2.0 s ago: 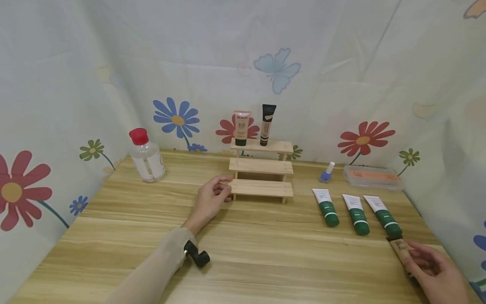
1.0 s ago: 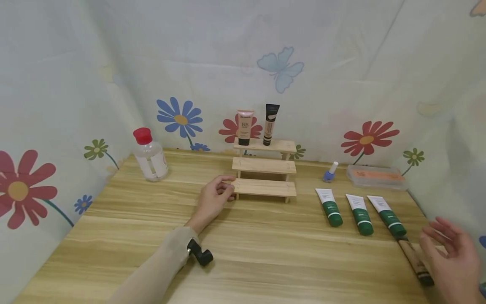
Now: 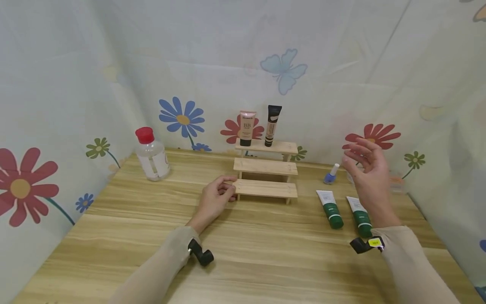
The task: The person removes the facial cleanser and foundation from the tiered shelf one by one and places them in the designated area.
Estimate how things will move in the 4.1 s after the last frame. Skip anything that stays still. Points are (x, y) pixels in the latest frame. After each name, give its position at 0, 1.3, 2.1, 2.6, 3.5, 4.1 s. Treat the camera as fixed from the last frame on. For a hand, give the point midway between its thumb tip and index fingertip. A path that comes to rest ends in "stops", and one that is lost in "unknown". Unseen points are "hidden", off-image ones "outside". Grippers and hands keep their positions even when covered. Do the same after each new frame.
black and beige BB cream tube: (272, 126) (272, 126) (271, 125) (271, 124) (297, 121) (326, 133)
right hand: (341, 149) (277, 124) (266, 124) (267, 122) (291, 120) (319, 130)

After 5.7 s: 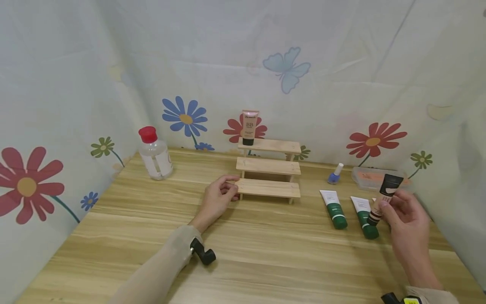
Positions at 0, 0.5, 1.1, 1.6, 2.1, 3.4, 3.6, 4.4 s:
black and beige BB cream tube: (384, 199) (388, 223) (384, 246) (386, 256) (384, 264) (386, 268) stops
right hand: (375, 195) (379, 215) (377, 234) (376, 244) (375, 247) (377, 244) (378, 238) (356, 171)

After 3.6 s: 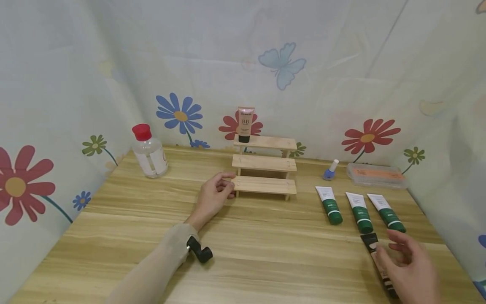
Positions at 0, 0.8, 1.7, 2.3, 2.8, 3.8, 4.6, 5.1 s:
pink BB cream tube with black cap: (245, 124) (245, 124) (245, 124) (245, 124) (245, 125) (251, 124) (291, 127) (318, 133)
right hand: (373, 233) (351, 167) (294, 128) (260, 120) (246, 118) (245, 119) (285, 120) (312, 126)

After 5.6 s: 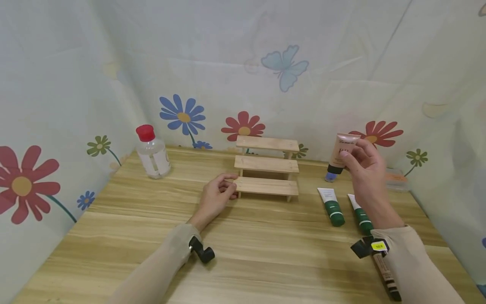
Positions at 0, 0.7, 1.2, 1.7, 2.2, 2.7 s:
pink BB cream tube with black cap: (341, 154) (357, 199) (354, 231) (349, 250) (345, 258) (347, 260)
right hand: (335, 145) (351, 188) (346, 217) (340, 232) (334, 237) (337, 238)

